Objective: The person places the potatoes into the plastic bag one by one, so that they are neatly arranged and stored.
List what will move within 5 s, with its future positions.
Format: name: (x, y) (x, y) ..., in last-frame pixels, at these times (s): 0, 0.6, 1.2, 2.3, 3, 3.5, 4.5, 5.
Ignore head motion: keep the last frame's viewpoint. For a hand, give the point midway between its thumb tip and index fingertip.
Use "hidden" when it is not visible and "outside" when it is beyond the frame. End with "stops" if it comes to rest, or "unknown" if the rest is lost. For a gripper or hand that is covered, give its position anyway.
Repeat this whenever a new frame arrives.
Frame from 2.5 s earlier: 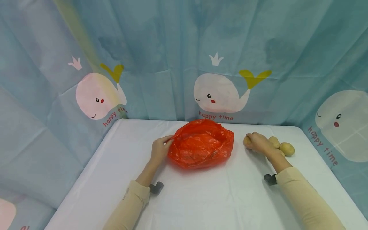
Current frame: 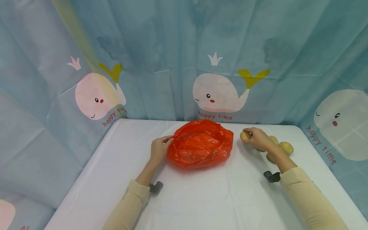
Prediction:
small yellow potato: (246, 137) (242, 134) (235, 130) (219, 130) (206, 135) (199, 137) (190, 139) (188, 140)
right hand: (241, 136) (237, 134) (231, 130) (214, 130) (199, 136) (192, 138) (183, 140) (182, 140)

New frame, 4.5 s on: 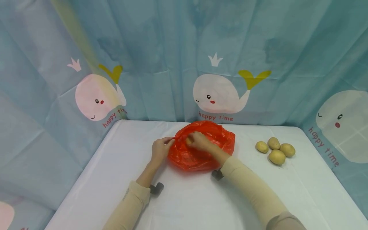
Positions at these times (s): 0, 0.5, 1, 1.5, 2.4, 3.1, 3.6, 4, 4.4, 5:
right hand: (183, 141) (183, 141) (184, 141) (187, 140) (203, 135) (213, 129) (221, 127) (228, 128) (235, 129) (243, 131)

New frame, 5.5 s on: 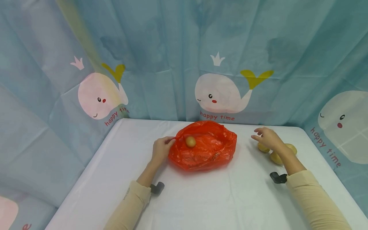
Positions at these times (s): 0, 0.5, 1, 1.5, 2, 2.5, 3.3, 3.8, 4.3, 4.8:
small yellow potato: (263, 147) (263, 147) (261, 147) (262, 146) (262, 146) (261, 146) (262, 146) (261, 145) (257, 140) (253, 135)
right hand: (250, 135) (256, 139) (258, 145) (260, 144) (260, 146) (259, 146) (260, 146) (258, 144) (253, 140) (249, 134)

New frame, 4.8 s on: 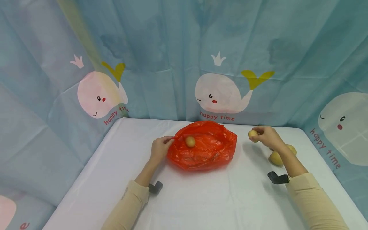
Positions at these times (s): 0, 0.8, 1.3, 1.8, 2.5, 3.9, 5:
small yellow potato: (253, 135) (248, 130) (243, 129) (237, 129) (226, 130) (205, 135) (199, 139)
right hand: (249, 134) (244, 128) (238, 128) (232, 127) (221, 128) (199, 136) (193, 139)

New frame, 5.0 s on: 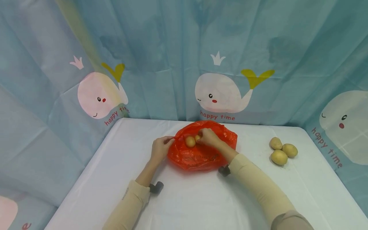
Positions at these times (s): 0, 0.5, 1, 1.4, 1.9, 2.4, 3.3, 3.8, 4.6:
right hand: (193, 139) (194, 140) (198, 141) (202, 140) (207, 137) (214, 134) (232, 127) (240, 125) (248, 125)

